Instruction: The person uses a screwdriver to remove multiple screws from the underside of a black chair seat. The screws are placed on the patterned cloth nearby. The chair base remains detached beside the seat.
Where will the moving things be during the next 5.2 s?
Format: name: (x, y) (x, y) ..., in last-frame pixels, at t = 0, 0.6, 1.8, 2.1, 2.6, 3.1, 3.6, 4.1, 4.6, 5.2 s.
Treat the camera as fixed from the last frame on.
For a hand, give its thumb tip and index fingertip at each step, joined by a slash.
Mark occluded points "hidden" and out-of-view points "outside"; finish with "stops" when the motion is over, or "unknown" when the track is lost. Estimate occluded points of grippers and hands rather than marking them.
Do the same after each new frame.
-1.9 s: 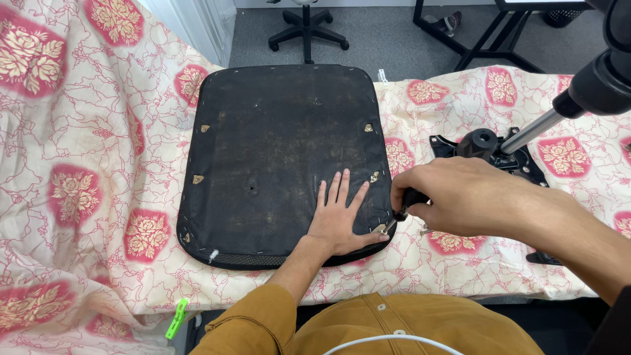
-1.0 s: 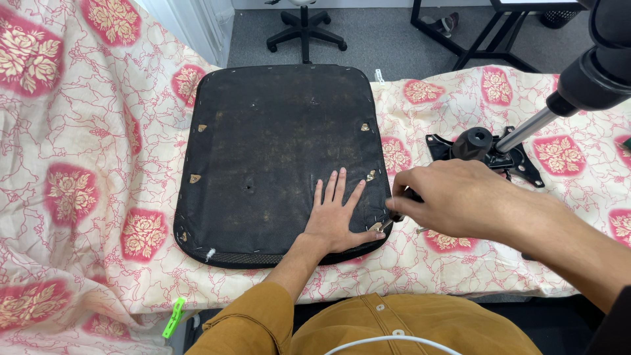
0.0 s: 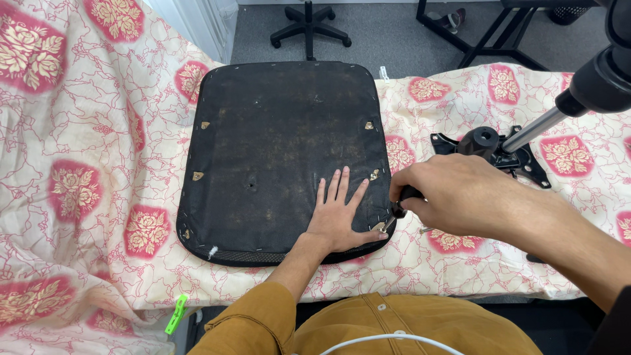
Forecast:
right hand: (408, 205)/(400, 197) (404, 217)/(404, 209) (399, 224)/(395, 215) (394, 222)/(395, 193) (400, 201)/(432, 209) (401, 212)/(422, 206) (410, 220)/(404, 210) (416, 216)/(403, 207) (412, 214)/(400, 199) (397, 210)/(405, 190)

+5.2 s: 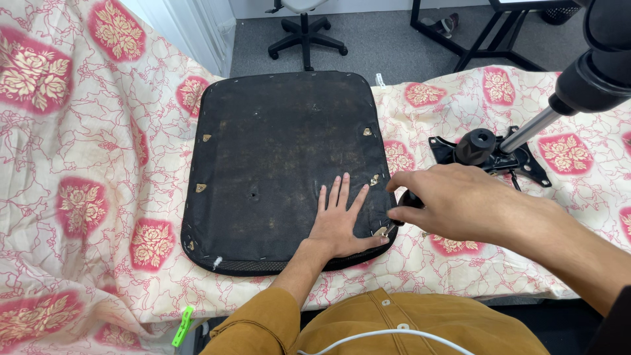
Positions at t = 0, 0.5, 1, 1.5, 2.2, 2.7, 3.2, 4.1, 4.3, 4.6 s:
right hand: (394, 216)/(401, 196) (391, 220)/(401, 215) (396, 216)/(398, 213) (400, 213)/(394, 210) (401, 212)/(401, 208) (411, 219)/(400, 212) (405, 217)/(391, 201) (387, 190)/(426, 221) (389, 208)/(401, 187) (409, 212)/(399, 208)

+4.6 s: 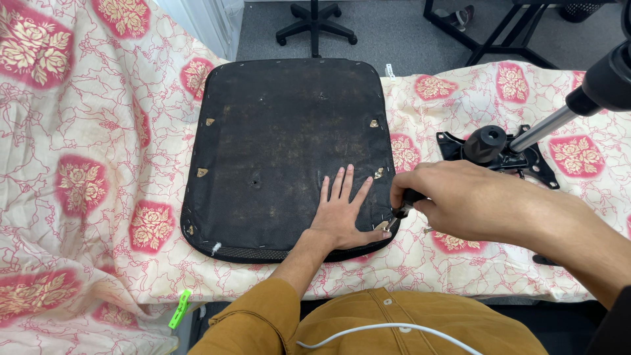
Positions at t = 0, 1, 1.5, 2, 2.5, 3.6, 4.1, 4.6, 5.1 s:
black-handled screwdriver: (407, 202) (401, 192) (394, 197) (400, 198) (404, 202) (407, 205) (413, 201) (417, 206) (424, 206)
right hand: (416, 208)/(404, 204) (372, 173)/(379, 204) (383, 174)/(380, 189) (394, 209)/(394, 192) (390, 191)/(434, 212) (402, 209)/(408, 204) (423, 211)/(411, 189) (412, 205)/(426, 202) (443, 221)/(432, 204)

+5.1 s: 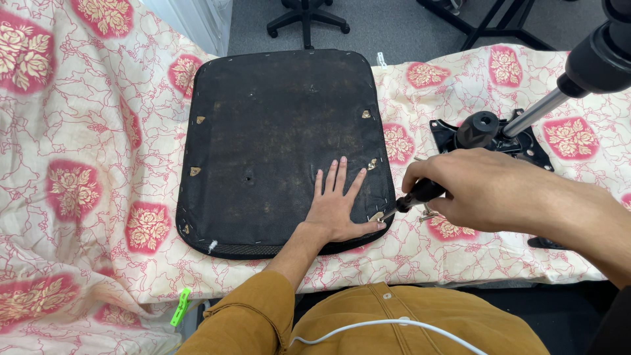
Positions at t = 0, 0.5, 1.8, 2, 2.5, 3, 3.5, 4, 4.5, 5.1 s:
black-handled screwdriver: (413, 196) (405, 199) (406, 193) (402, 194) (397, 189) (388, 192) (388, 189) (380, 192) (396, 193) (398, 200)
left hand: (382, 229)/(362, 170) (381, 229)/(361, 170) (381, 228)/(361, 168) (380, 230)/(362, 169) (377, 226)/(357, 169) (372, 227)/(357, 171) (373, 237)/(358, 170) (370, 243)/(358, 171) (377, 226)/(360, 173) (377, 232)/(361, 175)
right hand: (432, 210)/(421, 194) (395, 193)/(414, 196) (396, 179)/(413, 183) (394, 176)/(410, 180) (395, 195)/(391, 171) (376, 182)/(393, 186) (402, 196)/(391, 192) (367, 188)/(387, 187) (382, 200)/(402, 181) (387, 190)/(404, 193)

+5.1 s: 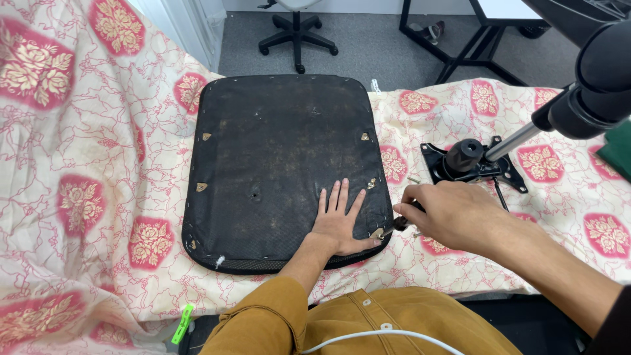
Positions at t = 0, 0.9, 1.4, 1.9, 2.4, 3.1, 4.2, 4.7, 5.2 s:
black-handled screwdriver: (407, 217) (410, 220) (414, 226) (411, 224) (410, 228) (414, 233) (413, 228) (405, 224) (402, 222)
left hand: (379, 245)/(362, 190) (405, 236)/(399, 226) (403, 238)/(399, 233) (411, 243)/(399, 230) (399, 239)/(399, 230) (394, 239)/(397, 236) (396, 239)/(394, 236) (394, 236)/(392, 237) (394, 236)/(386, 240)
right hand: (399, 208)/(411, 210) (423, 227)/(410, 221) (416, 214)/(427, 226) (416, 224)/(425, 219) (423, 237)/(410, 226) (431, 245)/(408, 238) (412, 224)/(429, 232) (403, 218)/(405, 215) (407, 227)/(401, 223)

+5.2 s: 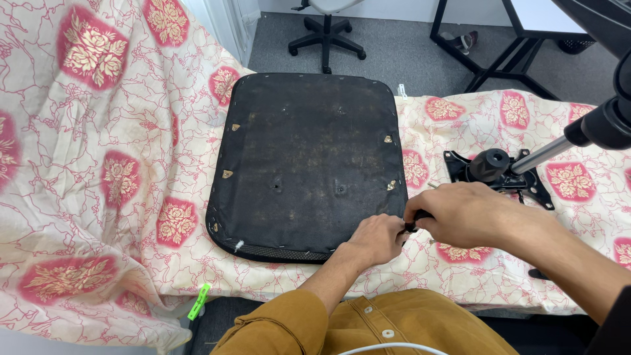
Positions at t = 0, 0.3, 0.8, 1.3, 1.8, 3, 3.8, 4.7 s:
right hand: (421, 224)/(415, 221) (405, 211)/(417, 213) (414, 226)/(409, 225) (418, 231)/(412, 217) (412, 215)/(424, 222) (423, 223)/(420, 212) (435, 228)/(421, 221) (424, 222)/(441, 222)

